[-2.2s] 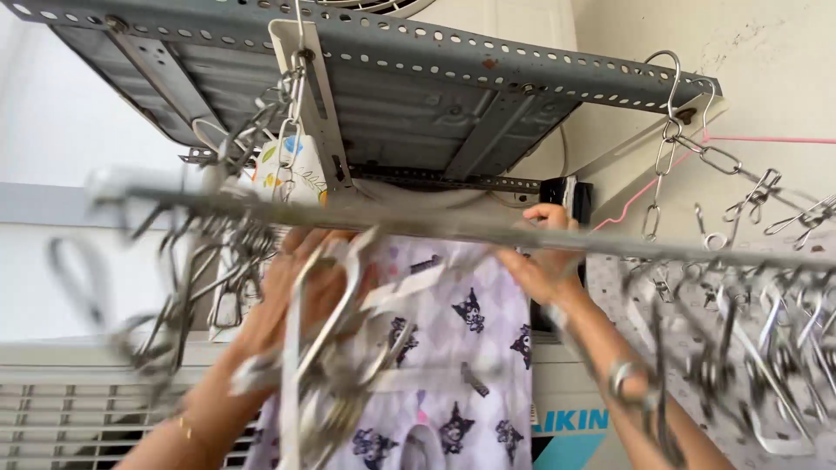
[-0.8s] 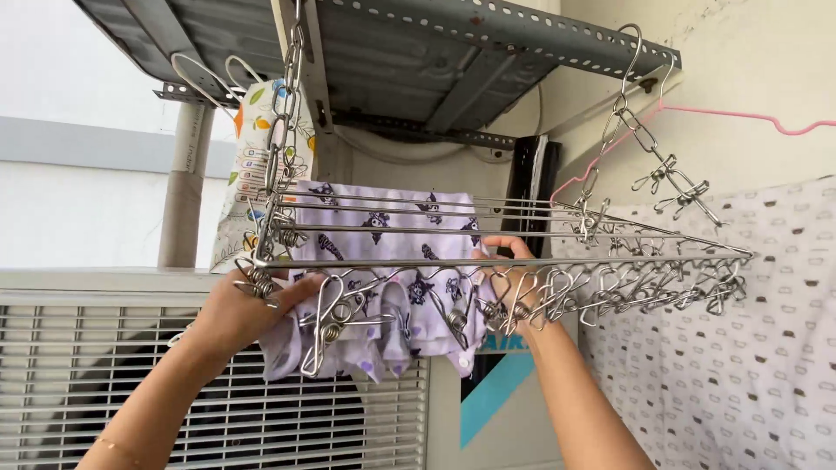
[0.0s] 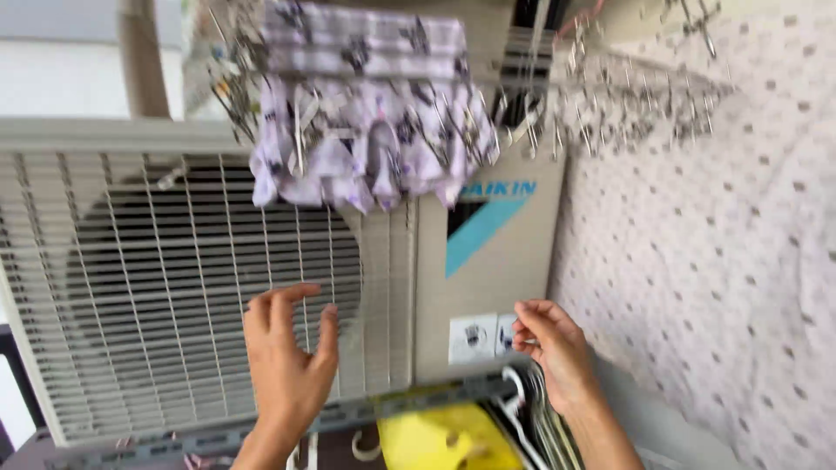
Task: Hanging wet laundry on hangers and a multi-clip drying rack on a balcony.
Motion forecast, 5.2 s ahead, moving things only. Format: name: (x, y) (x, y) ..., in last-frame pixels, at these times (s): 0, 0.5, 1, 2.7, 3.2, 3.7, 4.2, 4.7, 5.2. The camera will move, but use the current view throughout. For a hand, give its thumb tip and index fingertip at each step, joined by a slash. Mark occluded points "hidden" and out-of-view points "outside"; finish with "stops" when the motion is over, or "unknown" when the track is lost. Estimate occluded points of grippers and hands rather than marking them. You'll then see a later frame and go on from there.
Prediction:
left hand: (330, 305)/(307, 286) outside outside unknown
right hand: (530, 307)/(529, 310) outside outside unknown

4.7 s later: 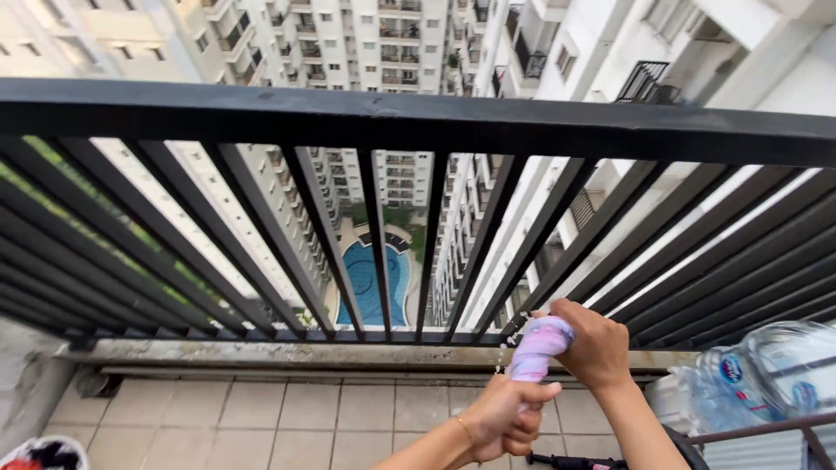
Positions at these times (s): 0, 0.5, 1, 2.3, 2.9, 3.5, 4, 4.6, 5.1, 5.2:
pink printed baby bodysuit: (538, 350) (542, 346) (543, 342) (433, 323) (423, 319) (467, 375) outside hidden hidden hidden
left hand: (552, 390)/(524, 401) (608, 357)/(584, 401) (542, 422)/(542, 406) (436, 362)/(412, 369) (422, 347)/(408, 348) (444, 418)/(472, 369) outside unknown
right hand: (532, 323)/(548, 319) (484, 310)/(496, 323) (492, 302)/(485, 317) (460, 319)/(464, 296) (449, 305)/(461, 303) (483, 414)/(496, 356) outside unknown

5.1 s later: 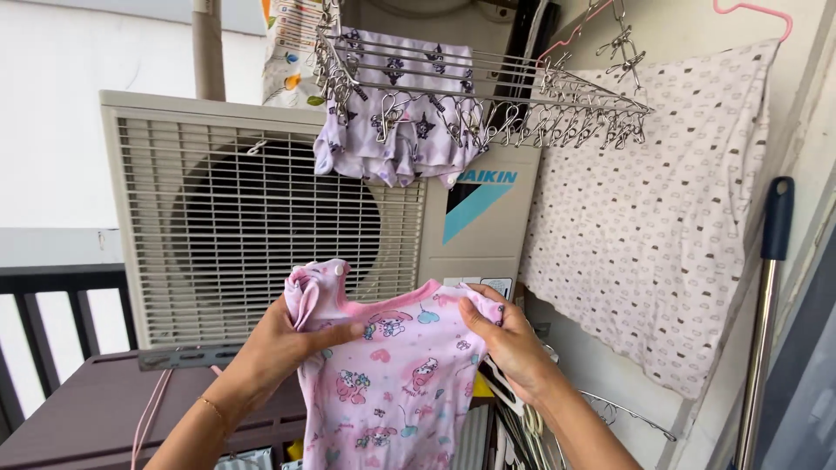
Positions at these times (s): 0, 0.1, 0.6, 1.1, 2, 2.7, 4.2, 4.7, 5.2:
lilac garment with black cartoon print: (398, 111) (398, 111) (398, 111) (398, 111) (398, 111) (398, 111) (455, 176) (444, 167) (436, 169)
pink printed baby bodysuit: (389, 379) (391, 351) (428, 281) (481, 206) (525, 164) (514, 154) (526, 178) (519, 171) (514, 169)
steel multi-clip drying rack: (483, 89) (483, 89) (483, 89) (483, 89) (483, 89) (483, 89) (531, 83) (498, 83) (511, 131)
left hand: (326, 305)/(339, 300) (336, 304)/(336, 287) (385, 250)/(388, 247) (461, 224)/(460, 181) (512, 170)/(520, 150) (501, 105)/(502, 74) (493, 125)/(474, 125) (437, 121)/(423, 112) (418, 146)/(420, 126)
right hand: (469, 302)/(459, 290) (476, 291)/(470, 281) (483, 246)/(479, 252) (556, 212)/(544, 218) (530, 162)/(526, 149) (524, 111)/(529, 100) (545, 128)/(555, 138) (534, 129)/(544, 129) (570, 173)/(573, 149)

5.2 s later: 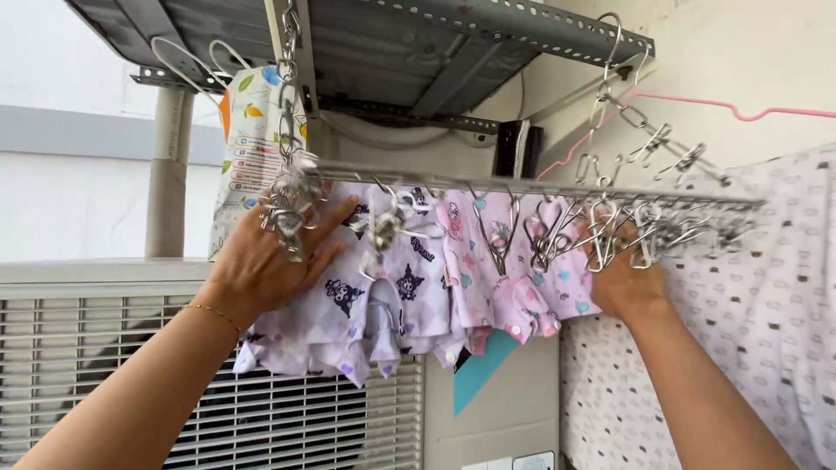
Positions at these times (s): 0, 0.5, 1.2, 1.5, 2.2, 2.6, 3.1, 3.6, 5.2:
lilac garment with black cartoon print: (363, 285) (344, 222) stops
pink printed baby bodysuit: (516, 268) (501, 219) stops
steel multi-clip drying rack: (503, 202) (502, 162) stops
left hand: (338, 242)/(340, 208) (378, 421)/(376, 367) outside unknown
right hand: (603, 262)/(599, 225) outside unknown

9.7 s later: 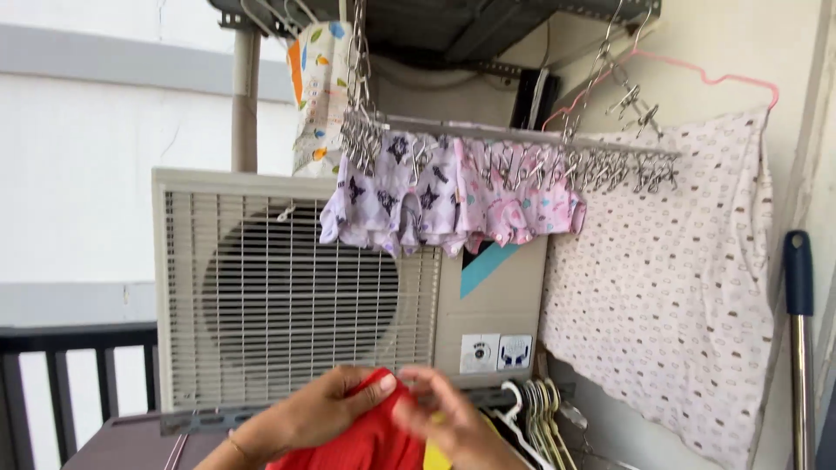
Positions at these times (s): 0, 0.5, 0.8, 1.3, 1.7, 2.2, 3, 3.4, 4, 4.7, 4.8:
red ribbed shirt: (359, 433) (442, 349) (448, 319) (451, 259) (425, 263) (406, 279) (449, 254) (455, 250) (446, 209) (443, 196) (444, 199)
left hand: (390, 381)/(394, 405) (364, 371)/(359, 364) (377, 303)/(382, 316) (390, 231)/(392, 213) (394, 222)/(408, 194) (403, 208)/(403, 193) (412, 203)/(415, 203) (431, 199)/(421, 177) (405, 206)/(403, 186) (421, 186)/(413, 165) (423, 180)/(410, 161)
right hand: (436, 382)/(422, 366) (468, 291)/(463, 279) (494, 280)/(493, 273) (518, 228)/(514, 218) (477, 234)/(491, 230) (410, 282)/(418, 277) (494, 237)/(489, 244) (495, 237)/(513, 215) (489, 208)/(490, 202) (482, 178)/(484, 165) (478, 182)/(482, 165)

